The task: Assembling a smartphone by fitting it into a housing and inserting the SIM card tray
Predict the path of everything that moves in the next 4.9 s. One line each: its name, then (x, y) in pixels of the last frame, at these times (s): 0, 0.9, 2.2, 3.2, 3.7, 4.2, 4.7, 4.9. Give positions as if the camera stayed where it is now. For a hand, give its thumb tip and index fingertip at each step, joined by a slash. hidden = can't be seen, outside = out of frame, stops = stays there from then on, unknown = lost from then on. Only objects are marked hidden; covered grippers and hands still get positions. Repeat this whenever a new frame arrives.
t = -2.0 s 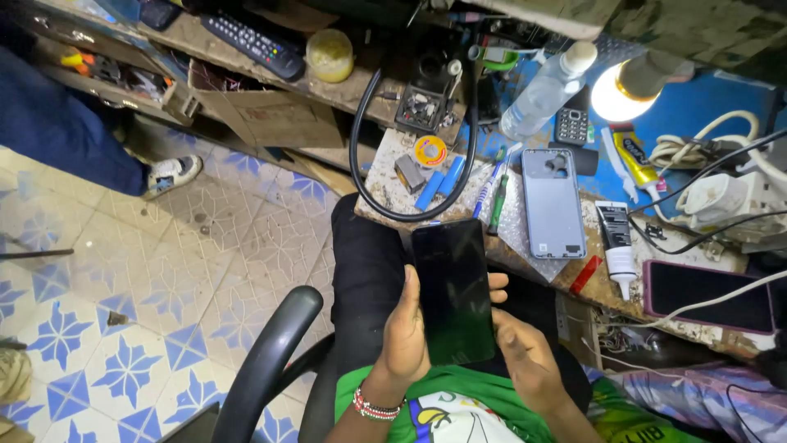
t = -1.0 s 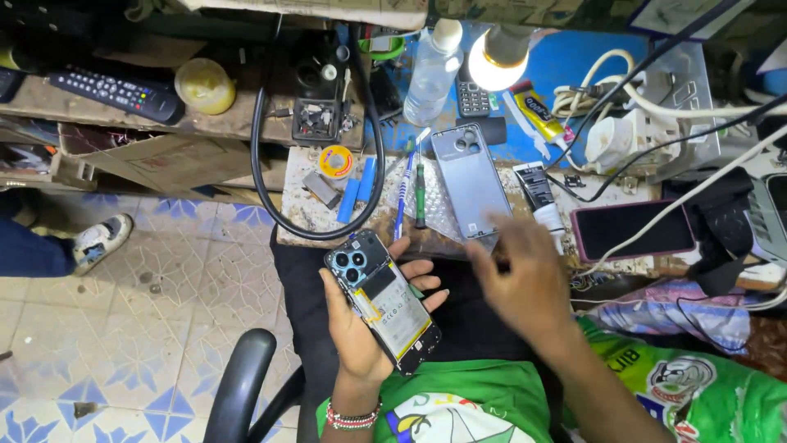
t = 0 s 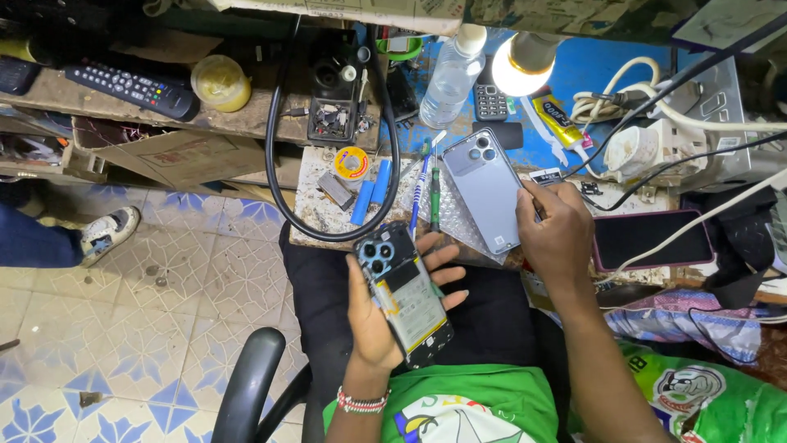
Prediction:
black smartphone body with exposed battery: (403, 295) (445, 256) (390, 287) (391, 301) hidden hidden hidden hidden
light blue phone back housing: (488, 191) (482, 186) (432, 278) (407, 287) (403, 283) stops
left hand: (349, 258)/(437, 235) (417, 211)/(476, 209) (333, 261)/(418, 229) (347, 265)/(389, 229) (340, 270)/(403, 231) (363, 266)/(417, 252) (369, 267)/(393, 244) (378, 269)/(391, 240)
right hand: (526, 193)/(525, 178) (535, 201)/(528, 192) (450, 317)/(447, 280) (410, 341)/(413, 277) (411, 336)/(410, 274) (412, 334)/(407, 277) (413, 330)/(406, 275) (420, 331)/(407, 275)

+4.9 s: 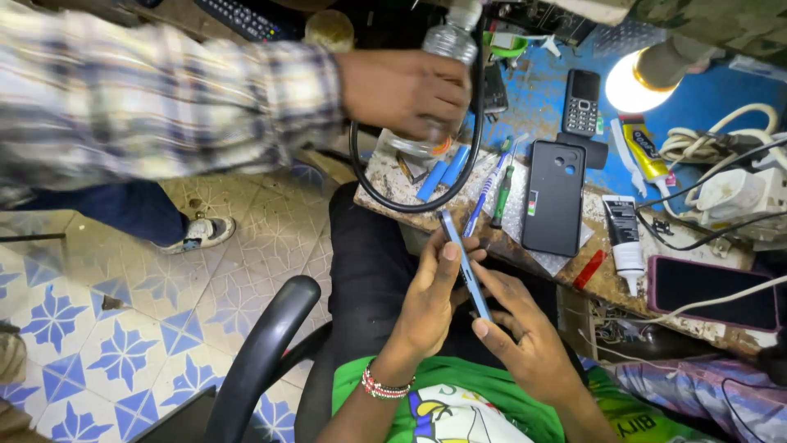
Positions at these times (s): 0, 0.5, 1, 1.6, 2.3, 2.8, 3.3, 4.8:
light blue phone back housing: (466, 266) (480, 263) (498, 266) (535, 299) (505, 263) (484, 267) (485, 264) (545, 308)
left hand: (452, 249)/(461, 227) (475, 278)/(460, 222) (476, 283)/(461, 225) (479, 284)/(462, 224) (476, 287)/(460, 221) (479, 292)/(467, 225) (479, 289)/(470, 220) (478, 285)/(461, 219)
right hand: (479, 319)/(471, 264) (498, 322)/(485, 265) (522, 320)/(506, 264) (573, 377)/(529, 284) (526, 332)/(514, 263) (503, 331)/(492, 273) (509, 329)/(494, 269) (589, 386)/(546, 297)

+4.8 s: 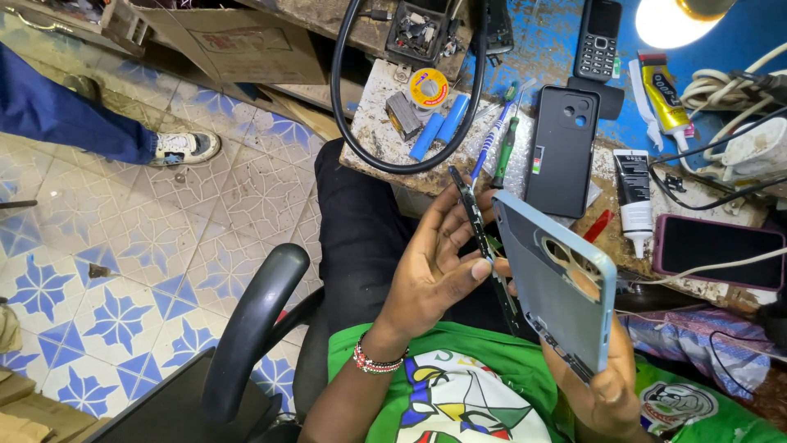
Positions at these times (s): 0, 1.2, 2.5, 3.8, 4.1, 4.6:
black smartphone body with exposed battery: (484, 250) (482, 242) (471, 285) (464, 288) stops
light blue phone back housing: (553, 283) (486, 236) (491, 269) (482, 268) (474, 276) (486, 259)
left hand: (481, 262)/(461, 184) (482, 263)/(466, 185) (424, 230)/(462, 207) (462, 262)/(456, 228) (456, 269)/(450, 243) (444, 249)/(469, 225)
right hand: (603, 372)/(553, 268) (507, 309)/(494, 239) (504, 319)/(513, 340) (500, 321)/(494, 331) (487, 321)/(479, 283) (499, 302)/(483, 284)

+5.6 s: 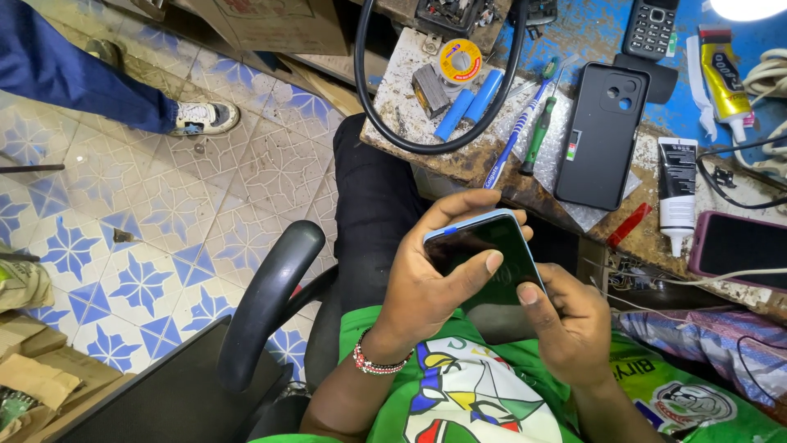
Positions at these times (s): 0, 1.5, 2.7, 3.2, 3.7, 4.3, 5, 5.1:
black smartphone body with exposed battery: (489, 276) (472, 289) hidden (423, 255) (419, 258) (437, 271) (459, 287) (461, 293)
light blue phone back housing: (518, 244) (478, 283) (429, 283) (428, 251) (423, 254) (457, 298) (466, 269) (463, 284)
left hand: (499, 258)/(496, 202) (460, 283)/(468, 260) (336, 255)/(333, 230) (334, 214)/(331, 192) (334, 206)/(333, 185) (378, 277)/(383, 246) (472, 307)/(463, 266) (502, 310)/(487, 262)
right hand: (528, 289)/(509, 273) (498, 324)/(497, 290) (500, 342)/(505, 301) (486, 325)/(497, 281) (485, 317)/(490, 303) (525, 339)/(511, 303) (535, 318)/(530, 282) (549, 319)/(547, 274)

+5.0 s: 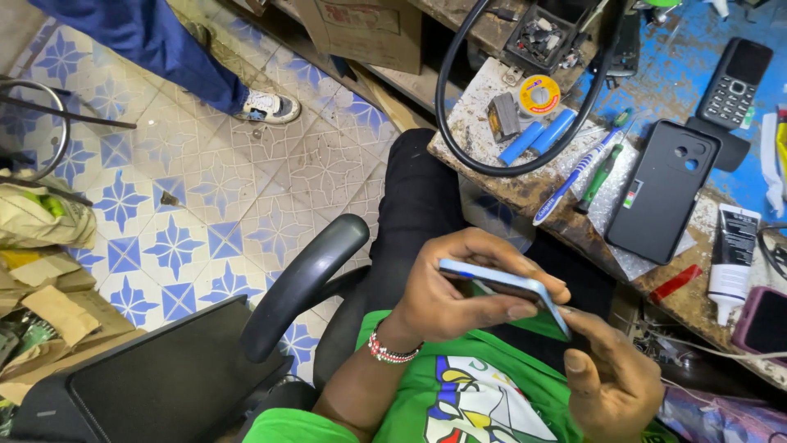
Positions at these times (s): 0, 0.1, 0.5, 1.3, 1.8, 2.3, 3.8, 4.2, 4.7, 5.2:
black smartphone body with exposed battery: (507, 299) (519, 299) (559, 327) (504, 296) (509, 316) (507, 296) (524, 258) (544, 273) (549, 273) (528, 263)
light blue phone back housing: (516, 283) (522, 290) (548, 310) (513, 281) (510, 307) (513, 282) (552, 243) (565, 252) (568, 247) (557, 245)
left hand: (528, 313)/(526, 274) (557, 322)/(551, 275) (552, 333)/(564, 245) (483, 255)/(484, 234) (487, 304)/(495, 274) (508, 292)/(508, 264) (548, 307)/(526, 228) (571, 313)/(544, 240) (578, 313)/(549, 246) (566, 303)/(538, 251)
right hand: (574, 347)/(571, 313) (592, 348)/(593, 306) (542, 324)/(542, 297) (532, 337)/(533, 300) (518, 335)/(542, 328) (544, 316)/(548, 311) (566, 298)/(558, 277) (606, 286)/(591, 262) (608, 279)/(593, 257) (572, 296)/(560, 274)

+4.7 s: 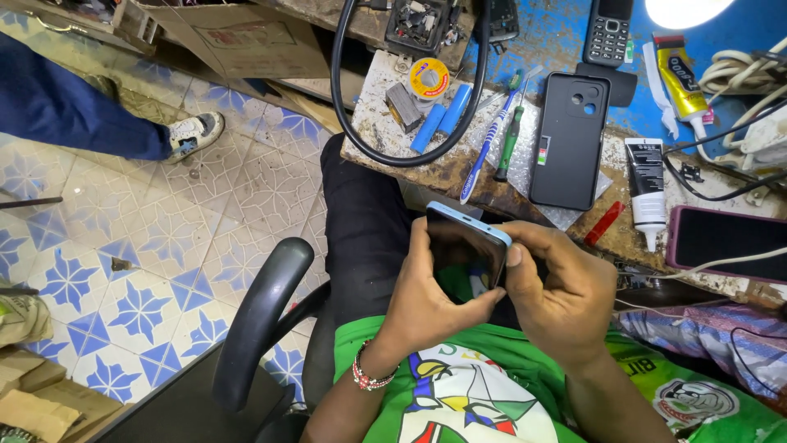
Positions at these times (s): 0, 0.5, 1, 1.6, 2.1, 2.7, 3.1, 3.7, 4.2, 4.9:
black smartphone body with exposed battery: (466, 256) (444, 251) (442, 245) (442, 248) (442, 253) (447, 258) (448, 256) (444, 281) (427, 296) (420, 305)
light blue phone back housing: (477, 226) (466, 226) (462, 217) (463, 223) (464, 236) (464, 229) (468, 226) (452, 263) (429, 284) (421, 296)
left hand: (502, 287)/(464, 227) (488, 280)/(454, 235) (488, 274)/(451, 233) (488, 276)/(447, 233) (487, 279)/(447, 234) (494, 277)/(438, 228) (499, 275)/(452, 233) (419, 267)/(422, 228) (416, 290)/(417, 265) (374, 276)/(386, 261)
right hand: (513, 250)/(502, 230) (488, 274)/(476, 255) (485, 262)/(475, 244) (486, 272)/(477, 251) (487, 270)/(472, 254) (496, 267)/(493, 249) (494, 267)/(479, 248) (479, 297)/(463, 278) (452, 319)/(452, 296) (449, 323)/(445, 299)

